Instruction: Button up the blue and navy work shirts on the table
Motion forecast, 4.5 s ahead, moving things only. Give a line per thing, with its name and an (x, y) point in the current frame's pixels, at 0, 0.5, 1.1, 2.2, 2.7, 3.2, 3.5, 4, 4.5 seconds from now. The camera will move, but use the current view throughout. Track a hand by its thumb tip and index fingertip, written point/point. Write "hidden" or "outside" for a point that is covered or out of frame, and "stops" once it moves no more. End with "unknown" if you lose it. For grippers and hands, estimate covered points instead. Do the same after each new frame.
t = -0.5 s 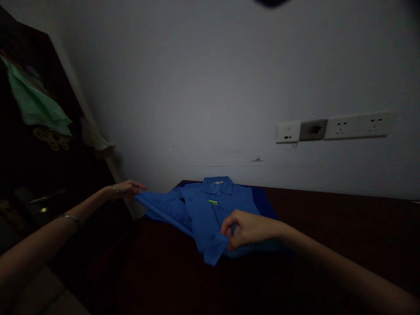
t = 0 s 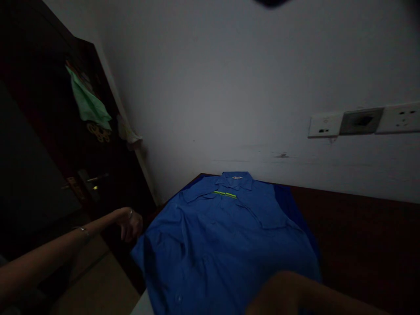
blue work shirt with neon stripe: (226, 229) (222, 241) (223, 236) (228, 229) (226, 223) stops
left hand: (143, 229)/(145, 229) (176, 196)/(176, 195) (201, 198)/(204, 198) (223, 181)/(225, 184) (224, 187)/(227, 189) (224, 190)/(225, 192) stops

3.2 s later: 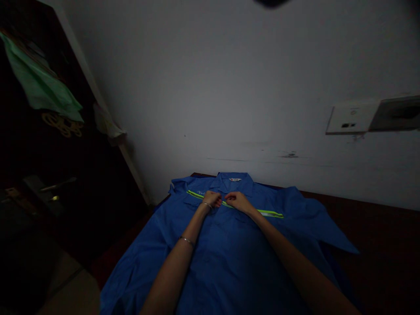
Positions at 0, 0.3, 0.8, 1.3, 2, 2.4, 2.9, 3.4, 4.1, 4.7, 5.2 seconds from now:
blue work shirt with neon stripe: (222, 241) (222, 242) (222, 242) (222, 243) (222, 244) (222, 244) (223, 245) (223, 246) (222, 249) (221, 257) (221, 257)
left hand: (221, 196)/(222, 199) (224, 198)/(222, 203) (223, 197)/(222, 201) (223, 196)/(222, 200) (225, 196)/(224, 200) (225, 195)/(225, 197) (223, 194)/(224, 195) (224, 192)/(225, 194) (223, 206)/(220, 209) (217, 218)/(215, 223) (215, 218)/(213, 223)
right hand: (227, 202)/(224, 200) (227, 203)/(225, 201) (228, 203)/(226, 202) (227, 202)/(227, 202) (227, 201)/(227, 202) (228, 200)/(228, 202) (227, 199)/(227, 200) (228, 198)/(227, 196) (231, 194)/(232, 192) (218, 224)/(217, 223) (219, 226)/(219, 224)

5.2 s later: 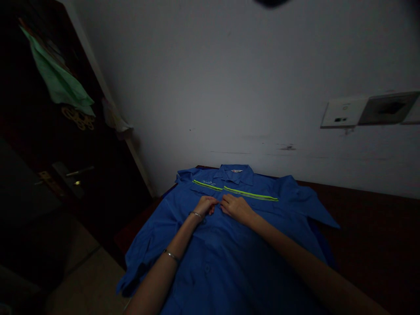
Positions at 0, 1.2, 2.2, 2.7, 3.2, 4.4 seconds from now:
blue work shirt with neon stripe: (224, 232) (224, 233) (226, 239) (227, 241) stops
left hand: (218, 201)/(216, 205) (220, 197)/(220, 201) (218, 219)/(214, 224) (218, 210)/(214, 216) (217, 214)/(210, 221) (217, 214)/(214, 219)
right hand: (222, 207)/(222, 206) (223, 204)/(222, 203) (221, 202)/(219, 200) (216, 227)/(216, 226) (219, 226)/(218, 225) (218, 220)/(216, 222)

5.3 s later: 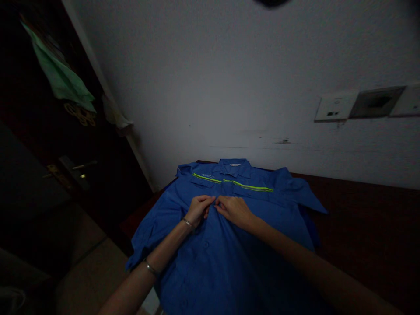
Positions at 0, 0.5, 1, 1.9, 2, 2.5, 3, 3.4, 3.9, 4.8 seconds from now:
left hand: (216, 198)/(214, 204) (210, 201)/(213, 206) (215, 224)/(214, 226) (213, 206)/(212, 212) (212, 207)/(210, 213) (215, 214)/(212, 219) (221, 209)/(214, 214) (222, 205)/(217, 209) stops
right hand: (217, 207)/(217, 205) (221, 206)/(215, 202) (234, 186)/(231, 186) (217, 218)/(214, 215) (218, 218)/(215, 216) (219, 224)/(218, 223) (222, 220)/(221, 219) (223, 216)/(223, 218) (225, 213)/(224, 215) (222, 214)/(215, 203)

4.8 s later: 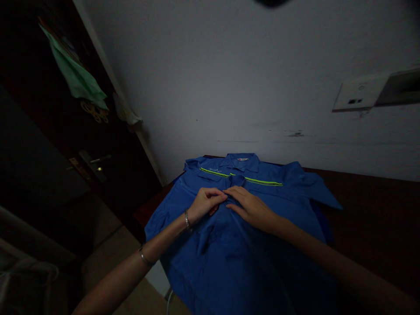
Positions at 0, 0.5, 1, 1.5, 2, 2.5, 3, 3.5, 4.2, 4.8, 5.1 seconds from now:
right hand: (229, 206)/(222, 195) (230, 203)/(227, 200) (231, 203)/(227, 201) (230, 203)/(225, 198) (231, 203)/(229, 203) (231, 205)/(228, 202) (231, 205)/(228, 204) (232, 203)/(229, 206) (234, 201)/(231, 202) (231, 203)/(224, 194) (229, 204)/(225, 198)

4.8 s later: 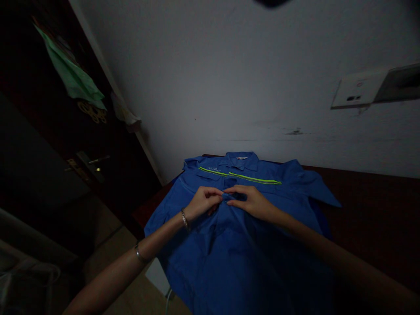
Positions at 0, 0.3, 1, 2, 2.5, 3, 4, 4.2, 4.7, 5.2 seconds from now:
left hand: (226, 198)/(226, 199) (225, 197)/(220, 194) (224, 198)/(222, 195) (226, 209)/(224, 210) (223, 208)/(220, 210) (220, 210)/(216, 212) (223, 206)/(220, 211) (223, 204)/(221, 209) (228, 214)/(219, 215) (222, 214)/(214, 215)
right hand: (229, 202)/(223, 193) (227, 203)/(223, 197) (230, 202)/(226, 200) (244, 179)/(239, 178) (227, 206)/(221, 202) (226, 203)/(223, 200) (224, 211)/(222, 212) (222, 212)/(222, 212) (223, 211)/(225, 212) (220, 212)/(221, 213)

